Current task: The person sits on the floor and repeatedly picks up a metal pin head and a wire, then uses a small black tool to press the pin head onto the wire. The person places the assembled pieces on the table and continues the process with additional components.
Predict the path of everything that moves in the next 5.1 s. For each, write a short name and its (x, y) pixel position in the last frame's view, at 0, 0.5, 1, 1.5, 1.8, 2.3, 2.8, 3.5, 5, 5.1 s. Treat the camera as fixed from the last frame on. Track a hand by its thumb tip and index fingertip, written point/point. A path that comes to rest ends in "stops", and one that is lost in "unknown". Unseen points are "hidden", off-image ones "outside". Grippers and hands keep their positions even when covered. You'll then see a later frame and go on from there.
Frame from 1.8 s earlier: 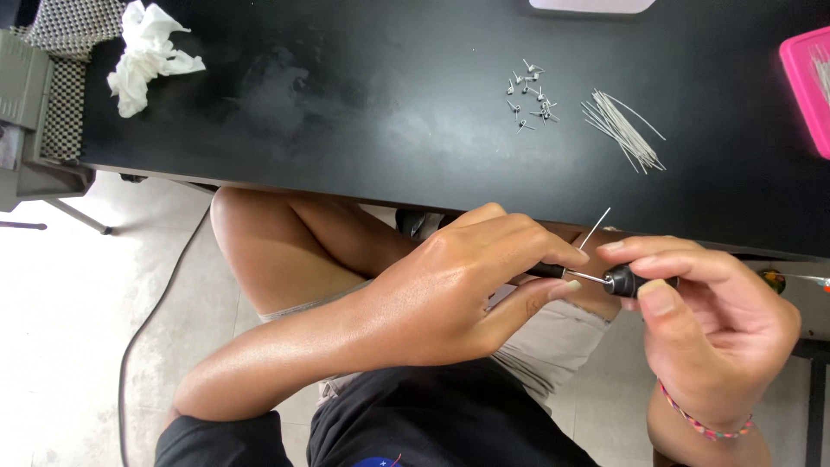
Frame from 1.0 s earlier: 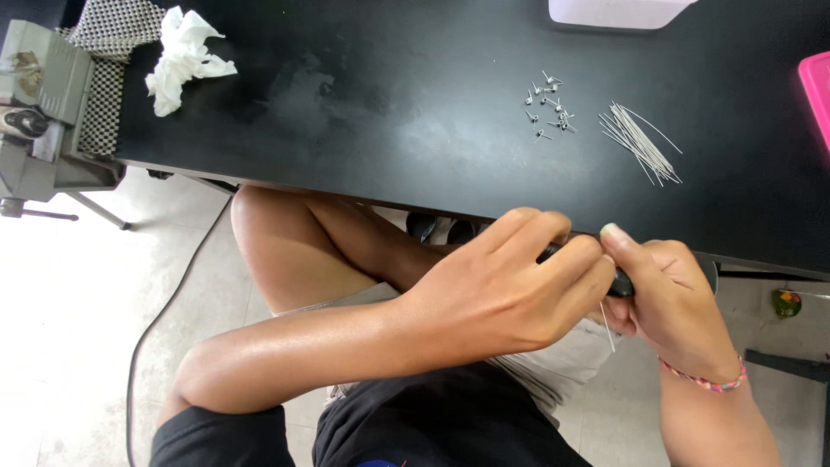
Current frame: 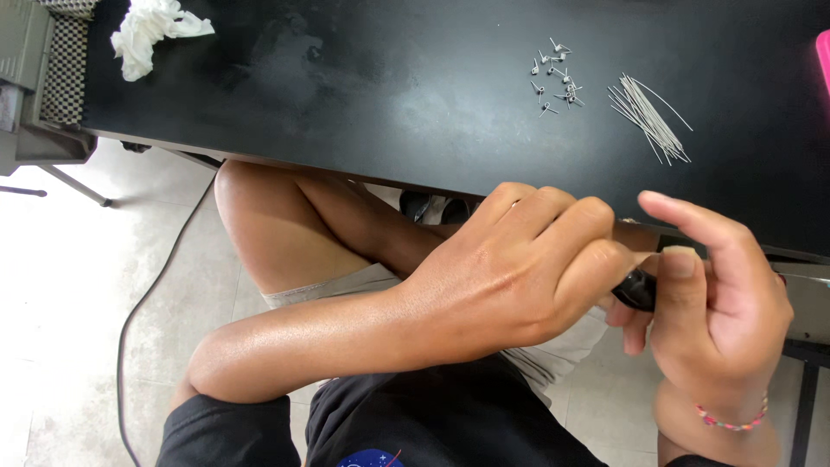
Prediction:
black coiling tool with metal rod: (576, 247) (574, 251) (594, 263) (570, 245) (569, 253) (537, 226) (565, 254) (529, 226) hidden hidden
black winding cap: (635, 289) (633, 300) (646, 281) (656, 291) (636, 301) (632, 292) (626, 299) (627, 287) (681, 150) (681, 146)
left hand: (603, 239)/(592, 256) (604, 245)/(611, 263) (640, 291)/(597, 243) (576, 229)/(579, 274) (578, 233)/(576, 282) (654, 305)/(569, 276) (631, 265)/(610, 259) (635, 283)/(563, 272) (547, 121)/(529, 57) (557, 112)/(528, 43)
right hand: (680, 243)/(652, 204) (656, 277)/(624, 210) (622, 287)/(655, 261) (632, 291)/(646, 223) (672, 287)/(607, 222) (673, 263)/(701, 209) (665, 271)/(654, 216) (666, 265)/(674, 210) (645, 131)/(672, 110) (658, 122)/(665, 132)

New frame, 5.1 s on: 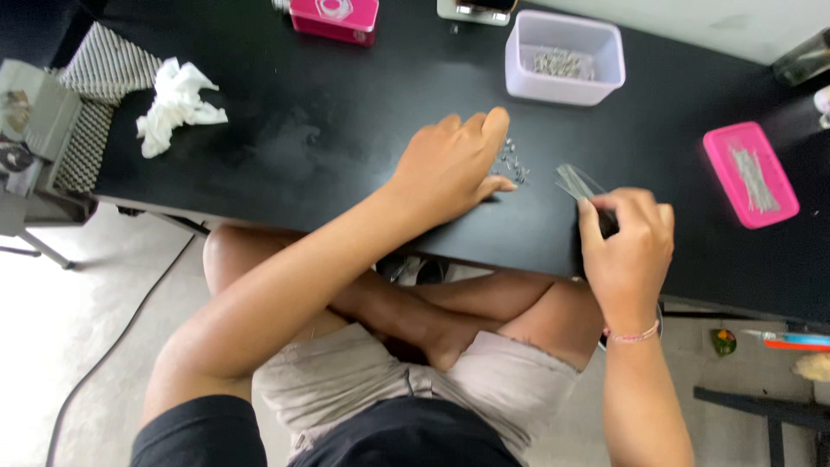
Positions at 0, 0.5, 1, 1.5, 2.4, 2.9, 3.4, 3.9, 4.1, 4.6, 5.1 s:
black coiling tool with metal rod: hidden (541, 188) (546, 334) (548, 373) (532, 320) (526, 323) (522, 316) (501, 288) (527, 302) (522, 302) (517, 302)
black winding cap: (606, 221) (606, 275) (595, 363) (601, 348) (612, 320) (600, 335) (571, 334) (589, 330) (587, 330) (573, 337) (593, 342)
thin metal wire: hidden (560, 238) (588, 333) (589, 382) (573, 282) (562, 287) (553, 330) (544, 372) (592, 298) hidden hidden
left hand: (510, 193)/(483, 143) (552, 221)/(545, 220) (532, 320)/(533, 312) (533, 349)/(534, 346) (542, 339)/(565, 314) (539, 339)/(558, 323) (531, 333)/(538, 331) (563, 302)/(532, 312) (540, 289)/(534, 307) (536, 295)/(518, 322) (523, 292)/(534, 311)
right hand: (587, 203)/(593, 210) (577, 242)/(577, 254) (625, 349)/(622, 344) (617, 395)/(614, 386) (613, 337)/(618, 300) (604, 342)/(611, 331) (585, 311)/(591, 344) (620, 358)/(565, 283) (575, 332)/(597, 324) (597, 306)/(597, 270) (575, 331)/(577, 285)

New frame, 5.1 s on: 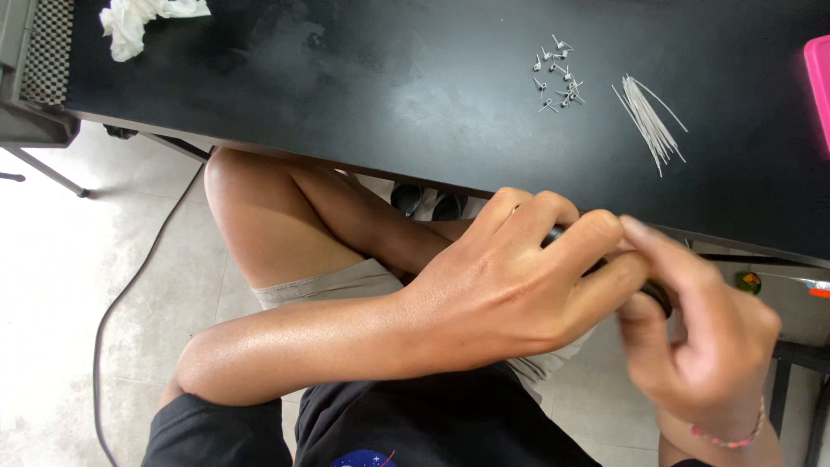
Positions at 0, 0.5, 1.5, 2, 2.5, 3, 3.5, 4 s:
black coiling tool with metal rod: (573, 249) (578, 246) (573, 250) (557, 235) (570, 254) (540, 223) (550, 235) hidden
black winding cap: (655, 297) (626, 278) (637, 287) (641, 304) (627, 309) (642, 280) (656, 293) (665, 305)
left hand: (585, 237)/(595, 260) (592, 238)/(598, 244) (616, 282)/(594, 252) (627, 262)/(597, 272) (596, 243)/(578, 283) (597, 238)/(586, 258) (611, 257)/(639, 247) (670, 415)/(664, 291)
right hand: (633, 283)/(642, 227) (600, 295)/(620, 285) (684, 319)/(649, 220) (675, 256)/(639, 223) (652, 277)/(592, 224) (629, 283)/(665, 256) (641, 274)/(644, 216) (692, 284)/(607, 229)

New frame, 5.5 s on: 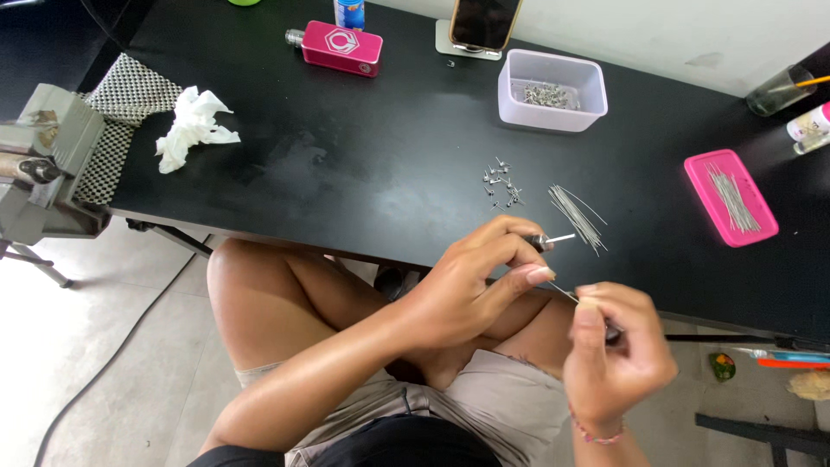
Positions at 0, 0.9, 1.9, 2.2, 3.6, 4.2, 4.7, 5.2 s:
black coiling tool with metal rod: (536, 243) (530, 439) (506, 441) (500, 369) (515, 305) (511, 312) (508, 317) (503, 315)
black winding cap: (611, 332) hidden (590, 428) (566, 373) (566, 334) (563, 352) (558, 358) (560, 347)
thin metal wire: (564, 292) (574, 437) (548, 415) (532, 340) hidden (562, 318) (562, 349) hidden
left hand: (540, 274)/(537, 279) (519, 422)/(520, 410) (519, 466)/(542, 437) (517, 390)/(530, 368) (520, 297)/(524, 309) (533, 301)/(536, 307) (531, 313)/(515, 337) (526, 309)/(508, 330)
right hand: (593, 304)/(583, 305) (604, 459)/(600, 447) (588, 449)/(608, 402) (575, 376)/(571, 367) (557, 341)/(575, 326) (587, 314)/(564, 291) (570, 335)/(531, 302) (577, 325)/(596, 293)

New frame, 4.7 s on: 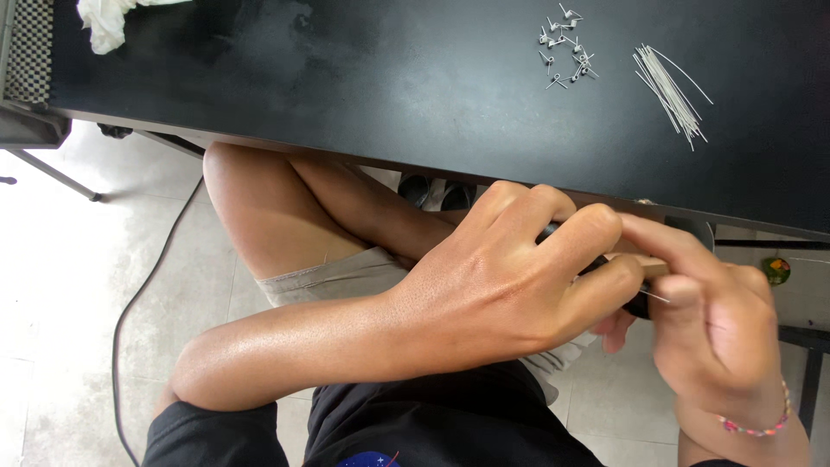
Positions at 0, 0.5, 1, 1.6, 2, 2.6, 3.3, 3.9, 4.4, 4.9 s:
black coiling tool with metal rod: (572, 250) (567, 248) (561, 245) (562, 248) (563, 250) (565, 246) (552, 248) hidden hidden (583, 55)
black winding cap: (637, 302) (639, 285) (663, 290) (643, 276) (647, 305) (649, 280) (651, 279) (652, 278) (706, 127) (724, 140)
left hand: (612, 245)/(583, 280) (608, 242)/(573, 271) (603, 240)/(594, 258) (593, 238)/(584, 247) (591, 231)/(581, 275) (550, 219)/(567, 257) (577, 238)/(562, 278) (588, 286)/(635, 247) (556, 95)/(542, 29) (614, 99)/(614, 32)
right hand: (670, 275)/(598, 219) (674, 257)/(711, 207) (639, 276)/(650, 213) (612, 284)/(632, 251) (685, 290)/(655, 213) (615, 283)/(656, 245) (629, 276)/(633, 232) (633, 296)/(702, 211) (664, 109)/(696, 87) (698, 98)/(694, 118)

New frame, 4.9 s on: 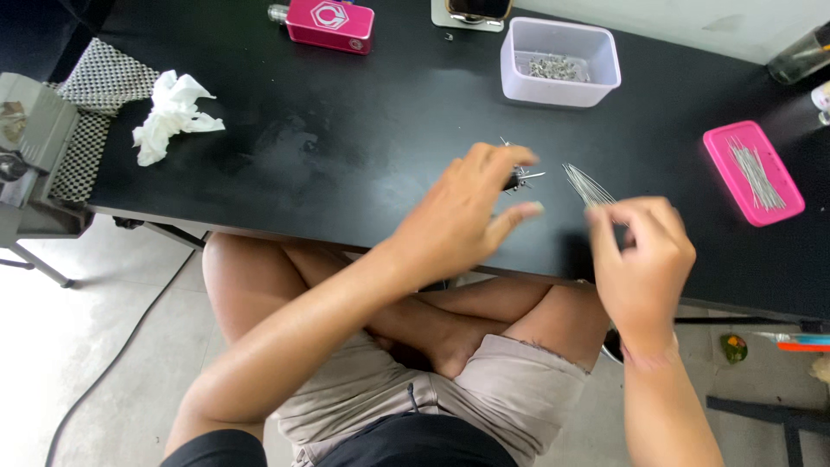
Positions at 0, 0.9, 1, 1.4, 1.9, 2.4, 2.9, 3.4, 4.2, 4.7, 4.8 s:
black coiling tool with metal rod: (514, 180) (549, 389) (550, 391) (541, 372) (526, 320) (533, 345) (547, 347) (510, 313) (514, 321) (516, 325) (518, 327)
black winding cap: (622, 236) (619, 408) (617, 413) (601, 358) (586, 306) (618, 349) (590, 346) (587, 351) (575, 355) (600, 366) (576, 376)
thin metal wire: hidden (602, 391) (601, 397) (599, 396) (566, 300) (573, 308) (560, 293) (561, 403) hidden hidden hidden
left hand: (537, 209)/(532, 167) (539, 362)/(537, 351) (539, 363)/(538, 356) (547, 391)/(561, 366) (534, 335)/(561, 315) (546, 360)/(560, 339) (553, 364)/(558, 339) (554, 327)/(543, 324) (535, 310)/(518, 340) (522, 312)/(530, 342) (552, 329)/(529, 355)
right hand: (600, 207)/(600, 220) (651, 395)/(641, 394) (646, 409)/(639, 402) (637, 418)/(634, 410) (605, 302)/(596, 284) (623, 361)/(628, 339) (572, 364)/(609, 331) (594, 306)/(559, 326) (605, 326)/(606, 291) (578, 356)/(584, 309) (585, 361)/(553, 302)

